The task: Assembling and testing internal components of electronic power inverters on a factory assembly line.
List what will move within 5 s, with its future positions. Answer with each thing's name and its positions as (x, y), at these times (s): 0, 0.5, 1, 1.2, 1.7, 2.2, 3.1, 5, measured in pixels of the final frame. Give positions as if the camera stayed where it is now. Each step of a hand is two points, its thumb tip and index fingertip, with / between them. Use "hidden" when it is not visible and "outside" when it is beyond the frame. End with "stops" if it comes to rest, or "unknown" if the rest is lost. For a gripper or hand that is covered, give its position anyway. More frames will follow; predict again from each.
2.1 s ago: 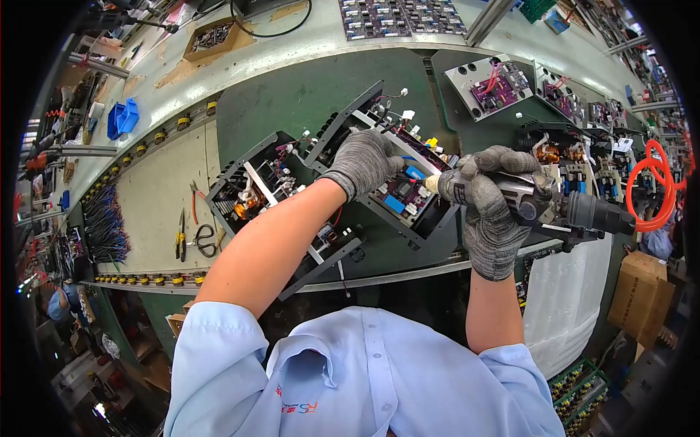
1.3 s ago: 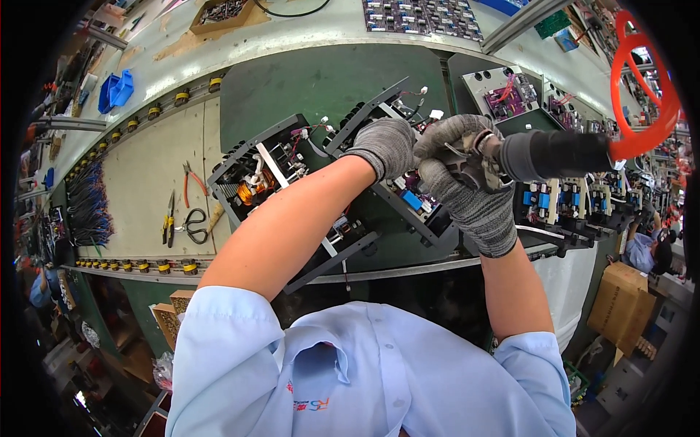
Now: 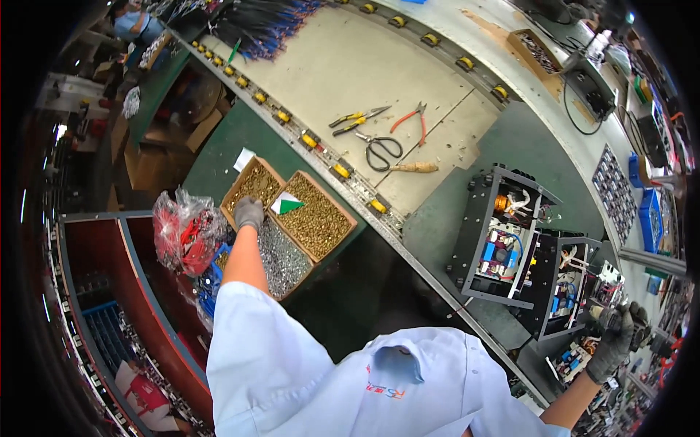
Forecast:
pneumatic screwdriver: (615, 321) (630, 372) (617, 406) (616, 408) (609, 402) (607, 391) (613, 365) (578, 404)
assembled inverter with crossbar: (563, 286) (563, 286) (563, 286) (563, 286) (566, 282) (558, 278) (561, 277) (533, 244)
left hand: (259, 202)/(253, 204) (324, 183)/(323, 181) (565, 329)/(552, 340) (565, 334)/(552, 345) (571, 313)/(557, 305) (557, 311)/(550, 303) (550, 304)/(553, 309) (507, 314)/(507, 306)
right hand: (629, 318)/(638, 305) (628, 360)/(641, 354) (602, 406)/(618, 397) (600, 404)/(613, 398) (597, 394)/(607, 390) (592, 372)/(598, 370) (591, 333)/(600, 335) (570, 386)/(581, 382)

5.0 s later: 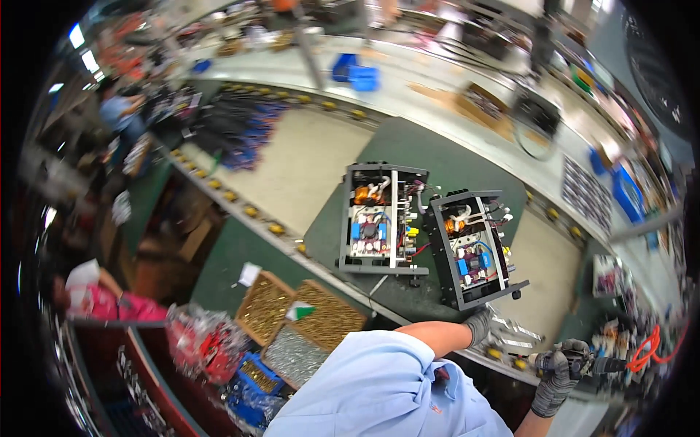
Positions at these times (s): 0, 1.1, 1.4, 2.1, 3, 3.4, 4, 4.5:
pneumatic screwdriver: (577, 364) (594, 403) outside (538, 433) (537, 421) (542, 412) stops
green conveyor pallet: (561, 286) (561, 286) (595, 334) (545, 322) (486, 270) stops
open inverter chassis with copper coil: (584, 315) (584, 315) (584, 315) (584, 315) (500, 304) (494, 302) (497, 293) (497, 293)
left hand: (473, 326)/(471, 318) (541, 332)/(535, 325) (544, 322)/(537, 322) (497, 303)/(493, 293) (458, 319)/(457, 299) (467, 325)/(460, 326) (458, 294)/(447, 306) (431, 267)/(424, 265)
right hand: (556, 352)/(574, 342) (577, 403)/(583, 399) outside (524, 424)/(534, 419) (529, 411)/(537, 409) (492, 357)/(500, 343) (463, 304)/(467, 300) (468, 279)/(468, 267)

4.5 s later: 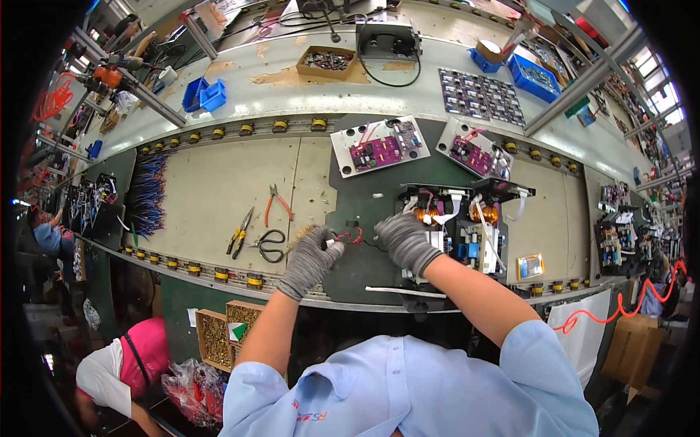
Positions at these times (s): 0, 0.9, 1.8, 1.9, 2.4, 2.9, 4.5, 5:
metal plate with purple circuit board: (380, 146) (379, 157) (313, 207) (328, 202) (365, 222) (375, 224) (453, 259) (454, 268)
white ribbon cable: (402, 291) (403, 303) (408, 242) (410, 242) hidden hidden (476, 304) (482, 278)
left hand: (342, 242)/(336, 242) (380, 144)/(366, 146) (290, 214)/(295, 206) (306, 215)/(308, 208) (360, 236)/(358, 222) (365, 237)/(360, 222) (420, 277)/(425, 266) (410, 192)/(415, 178)
right hand: (392, 234)/(388, 221) (411, 326)/(419, 313) (426, 257)/(412, 257) (430, 259)/(417, 255) (454, 273)/(435, 251) (445, 278)/(431, 263) (510, 297)/(504, 297) (509, 230)/(489, 241)

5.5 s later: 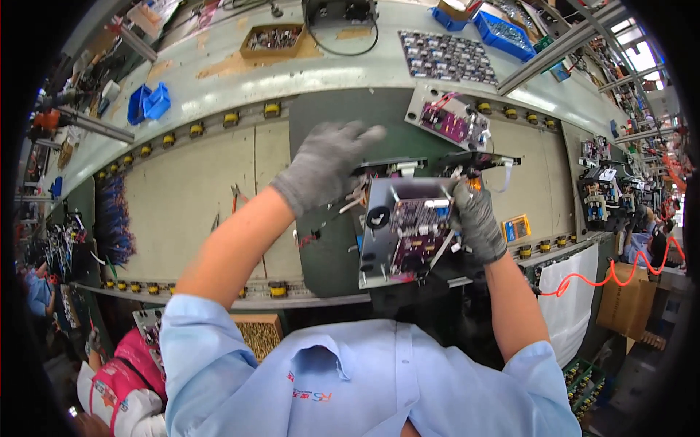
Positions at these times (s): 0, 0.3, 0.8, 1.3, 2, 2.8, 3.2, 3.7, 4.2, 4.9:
open inverter chassis with copper coil: (388, 213) (392, 234) (394, 228) (390, 234) (382, 238) (382, 238) (382, 238) (383, 231) (386, 226) (385, 224)
metal plate with purple circuit board: (407, 232) (407, 234) (402, 229) (392, 229) (378, 237) (387, 224) (386, 225) (387, 225) (390, 219) (388, 218)
white ribbon cable: (442, 249) (443, 241) (442, 236) (432, 245) (425, 273) (355, 264) (376, 270) (368, 272) stops
left hand: (360, 173)/(380, 132) (405, 165)/(430, 153) (411, 160)/(407, 145) (419, 156)/(403, 150) (276, 235)/(282, 248) (324, 220)/(334, 223) (341, 198)/(341, 196) (349, 199)/(356, 207) (352, 205)/(359, 196) (347, 217)/(354, 201)
right hand: (460, 181)/(444, 195) (445, 183)/(436, 189) (438, 163)/(427, 183) (400, 170)/(401, 183) (426, 246)/(432, 217) (369, 267)/(369, 242) (399, 276)/(399, 270) (390, 278)/(394, 275) stops

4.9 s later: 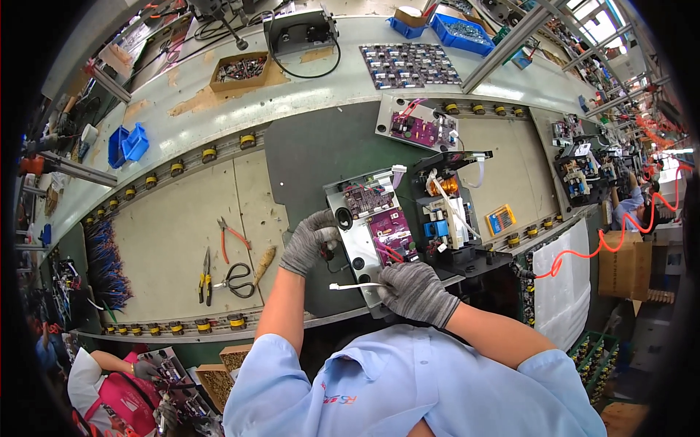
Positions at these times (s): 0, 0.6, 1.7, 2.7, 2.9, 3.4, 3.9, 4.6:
open inverter chassis with copper coil: (372, 235) (367, 231) (359, 228) (386, 229) (365, 239) (373, 236) (376, 233) (364, 225)
white ribbon cable: (359, 285) (348, 283) (410, 203) (401, 223) stops
left hand: (335, 234)/(339, 217) (327, 217)/(336, 214) (268, 199)/(272, 221) (314, 197)/(327, 212) (278, 190)/(289, 192) (327, 239)/(329, 231) (328, 219)/(333, 222) (312, 196)/(316, 205)
right hand: (383, 289)/(386, 283) (377, 288)/(379, 280) (401, 231)/(404, 216) (392, 284)/(395, 279) (380, 292)/(383, 288) (384, 288)/(389, 286) (385, 288)/(388, 284) (369, 289)/(376, 284)

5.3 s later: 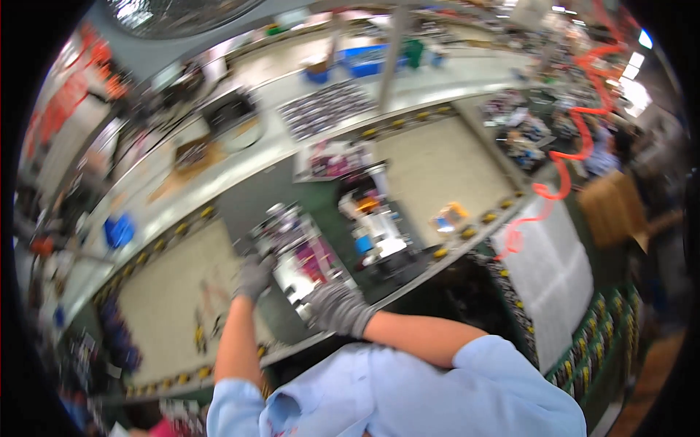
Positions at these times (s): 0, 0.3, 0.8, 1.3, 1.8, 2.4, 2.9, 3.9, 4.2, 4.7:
open inverter chassis with copper coil: (301, 262) (293, 266) (297, 268) (276, 275) stops
metal plate with purple circuit board: (297, 260) (296, 263) (297, 266) (274, 272) stops
left hand: (269, 258)/(265, 266) (226, 261)/(217, 271) (247, 241)/(252, 240) (244, 276)/(241, 282) (221, 258)/(225, 263) (223, 283)/(225, 280) (359, 270)/(348, 263) (360, 274)/(355, 282) (371, 278)/(367, 282) (347, 283)/(341, 278)
right hand: (307, 312)/(314, 307) (302, 333)/(310, 315) (332, 316)/(329, 316) (307, 319)/(305, 320) (308, 323)/(300, 319) (388, 247)/(390, 235) (417, 260)/(409, 257) (412, 265)/(409, 254) (414, 267)/(407, 259) (415, 237)/(400, 230)

